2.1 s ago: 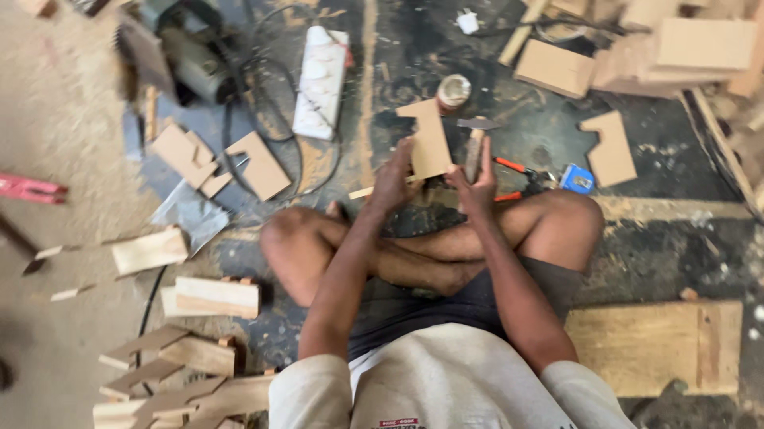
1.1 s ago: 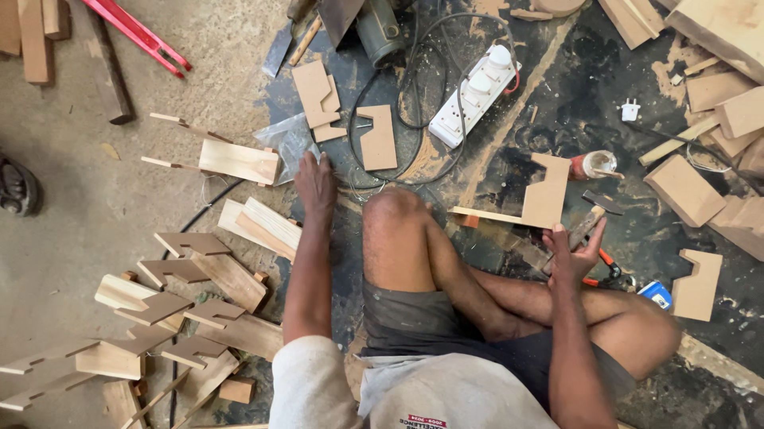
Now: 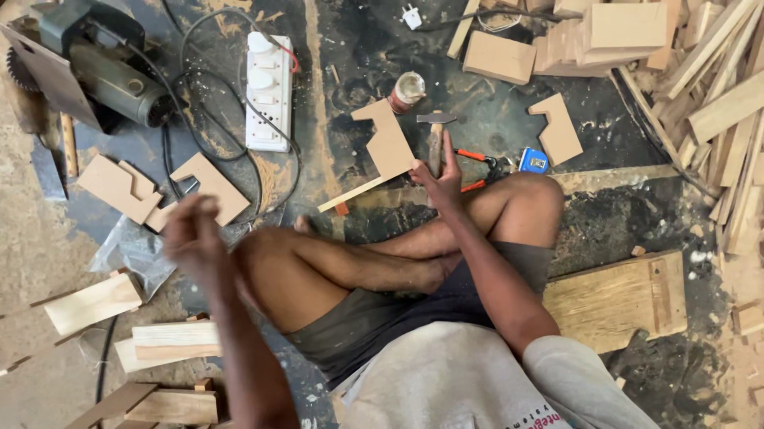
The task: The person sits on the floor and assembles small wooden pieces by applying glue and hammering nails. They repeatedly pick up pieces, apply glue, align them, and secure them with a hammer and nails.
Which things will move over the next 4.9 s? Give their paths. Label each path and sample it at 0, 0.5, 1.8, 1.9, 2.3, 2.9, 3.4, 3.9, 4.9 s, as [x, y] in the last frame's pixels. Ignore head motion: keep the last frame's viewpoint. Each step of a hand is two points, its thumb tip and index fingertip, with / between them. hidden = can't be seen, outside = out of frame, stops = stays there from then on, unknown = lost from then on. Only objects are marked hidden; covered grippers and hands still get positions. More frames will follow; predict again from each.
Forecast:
small hammer with wooden handle: [436, 143] [427, 148] [425, 154] [426, 154] [435, 157] [419, 196] [428, 186] [423, 188] [417, 188]
left hand: [206, 205]/[200, 198] [370, 177]/[371, 170] [370, 185]/[369, 178] [374, 184]/[371, 178] [380, 184]/[377, 177] [385, 186]/[382, 174] [385, 183]/[380, 174] [384, 182]/[379, 172] [382, 180]/[376, 168]
right hand: [417, 162]/[446, 131] [408, 168]/[437, 137] [405, 172]/[436, 143] [405, 172]/[436, 142] [427, 174]/[453, 145] [423, 219]/[433, 183] [430, 211]/[447, 178] [427, 210]/[438, 176] [423, 212]/[431, 177]

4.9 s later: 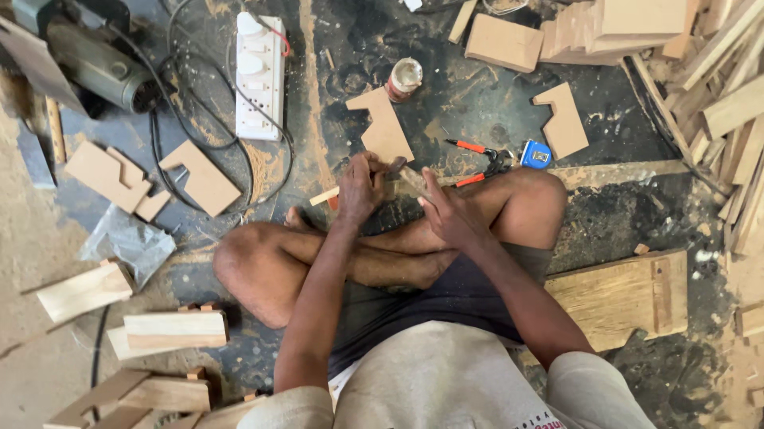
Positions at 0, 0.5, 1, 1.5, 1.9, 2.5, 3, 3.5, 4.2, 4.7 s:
small hammer with wooden handle: [413, 180] [435, 138] [436, 138] [436, 158] [407, 182] [411, 170] [421, 179] [404, 178] [406, 174] [426, 175]
left hand: [379, 170]/[372, 157] [387, 181]/[370, 151] [380, 177]/[353, 130] [383, 176]/[360, 130] stops
right hand: [419, 204]/[428, 169] [401, 155]/[425, 141] [401, 157]/[423, 143] [433, 178]/[452, 149] [424, 202]/[423, 171] [428, 197]/[430, 165] [422, 199]/[425, 170] [422, 201]/[421, 170] [423, 200]/[420, 168] [431, 196]/[435, 166]

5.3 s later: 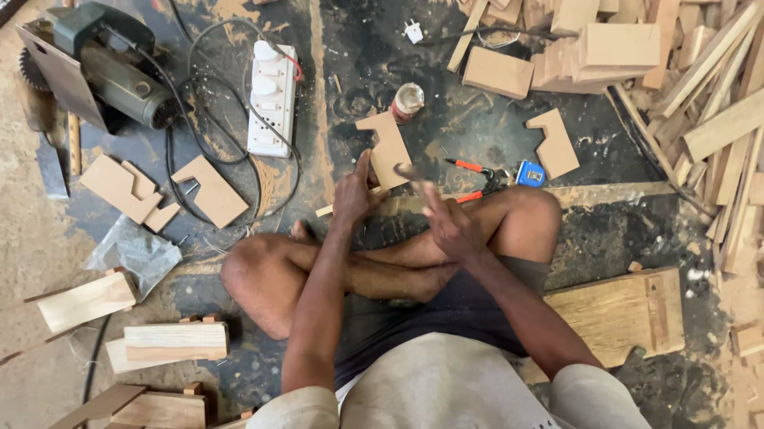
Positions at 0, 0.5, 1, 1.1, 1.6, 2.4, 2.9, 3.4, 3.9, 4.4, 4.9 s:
wooden assembly of pale board and notched brown panel: [389, 164] [390, 163] [389, 163] [391, 163] [380, 164] [399, 229] [407, 256] [425, 267] [444, 272] [427, 250] [397, 205]
small hammer with wooden handle: [421, 185] [406, 190] [406, 195] [412, 191] [453, 196] [430, 205] [411, 214] stops
left hand: [385, 193]/[365, 149] [385, 191]/[366, 148] [389, 187]/[364, 148] [386, 192]/[366, 147] [379, 188]/[356, 146] [382, 218]/[370, 190] [368, 220]/[383, 224] [394, 255]/[403, 245] [413, 278]/[382, 213] [426, 270]/[374, 197] [405, 239]/[366, 163]
right hand: [425, 214]/[427, 185] [421, 217]/[417, 189] [420, 222]/[414, 194] [420, 222]/[418, 193] [448, 215]/[465, 185] [434, 227]/[427, 198] [416, 281]/[424, 234] [436, 285]/[441, 236] [455, 274]/[449, 226] [445, 255]/[438, 215] [440, 219]/[444, 181]

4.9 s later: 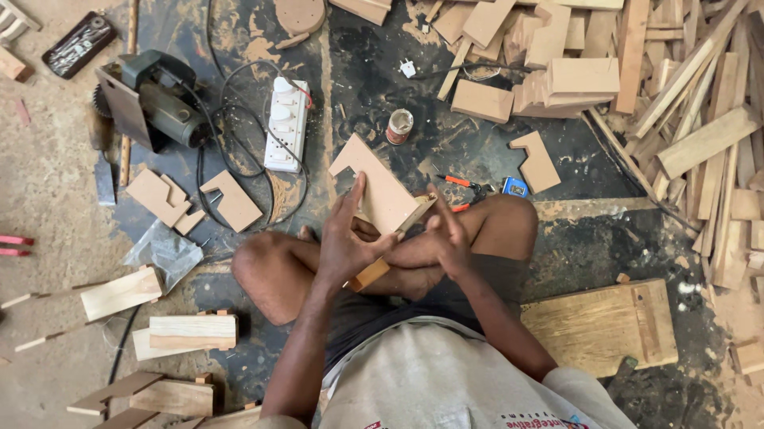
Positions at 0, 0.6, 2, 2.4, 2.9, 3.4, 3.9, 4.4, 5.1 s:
wooden assembly of pale board and notched brown panel: [386, 209] [385, 215] [395, 239] [393, 230] [383, 191] [369, 175] [372, 170] stops
small glue jar with red label: [399, 126] [399, 126] [399, 126] [399, 126] [399, 126] [399, 126] [399, 126] [399, 131] [400, 152]
left hand: [392, 237]/[359, 172] [397, 242]/[367, 180] [405, 265]/[370, 201] [394, 241]/[358, 186] [354, 242]/[340, 224] [367, 241]/[352, 221] stops
right hand: [427, 224]/[431, 192] [427, 203]/[414, 206] [427, 206]/[420, 213] [401, 250]/[397, 235] [417, 199]/[411, 193] [407, 189]/[396, 179] [401, 162]/[412, 140] [413, 135]/[412, 129] [417, 138]/[419, 135]

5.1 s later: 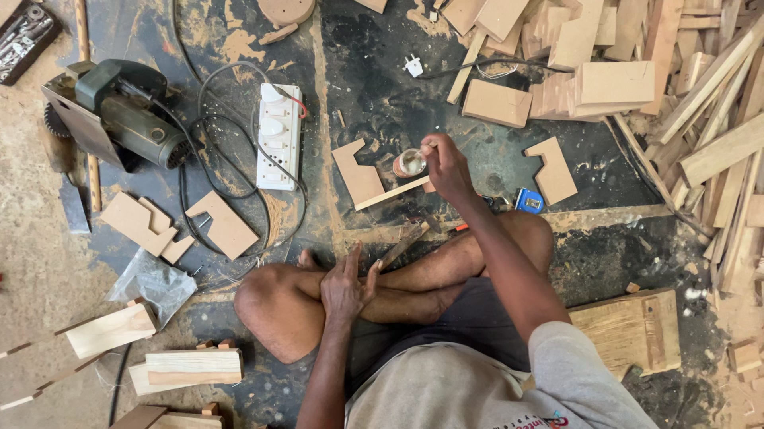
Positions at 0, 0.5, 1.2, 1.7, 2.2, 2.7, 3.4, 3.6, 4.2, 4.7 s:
thin wooden glue stick: hidden [451, 150] [444, 179] [409, 202] [414, 200] [421, 200] [419, 205] [420, 205] [422, 207] [412, 209]
right hand: [426, 146]/[427, 141] [480, 138]/[479, 136] [469, 176]/[473, 175] [431, 198]/[441, 195] [433, 197]/[444, 193] [439, 203]/[451, 199] [437, 212]/[446, 209] [438, 213]/[447, 209] [444, 215]/[453, 212] [430, 216]/[440, 213]

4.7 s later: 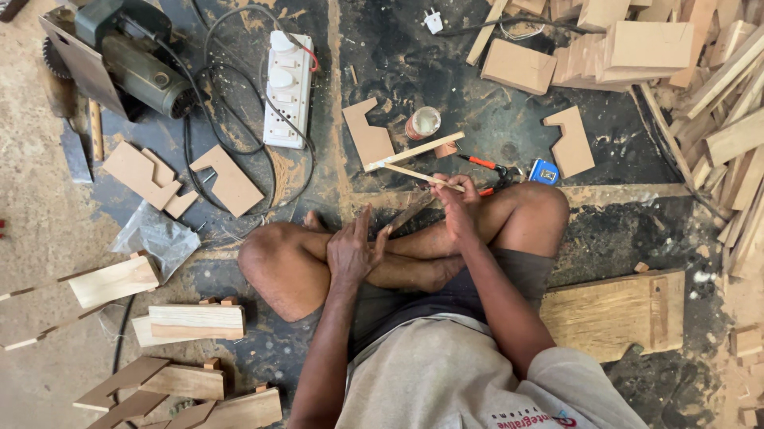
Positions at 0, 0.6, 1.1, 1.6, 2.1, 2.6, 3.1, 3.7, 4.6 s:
thin wooden glue stick: [421, 176] [419, 180] [416, 177] [424, 183] [459, 118] [444, 119] stops
right hand: [440, 183]/[451, 181] [440, 186]/[449, 184] [437, 180]/[442, 179] [447, 185]/[451, 184] [471, 121]/[488, 107] [435, 150]/[457, 112] [385, 207]/[396, 161] [387, 197]/[381, 156] [407, 201]/[382, 165]

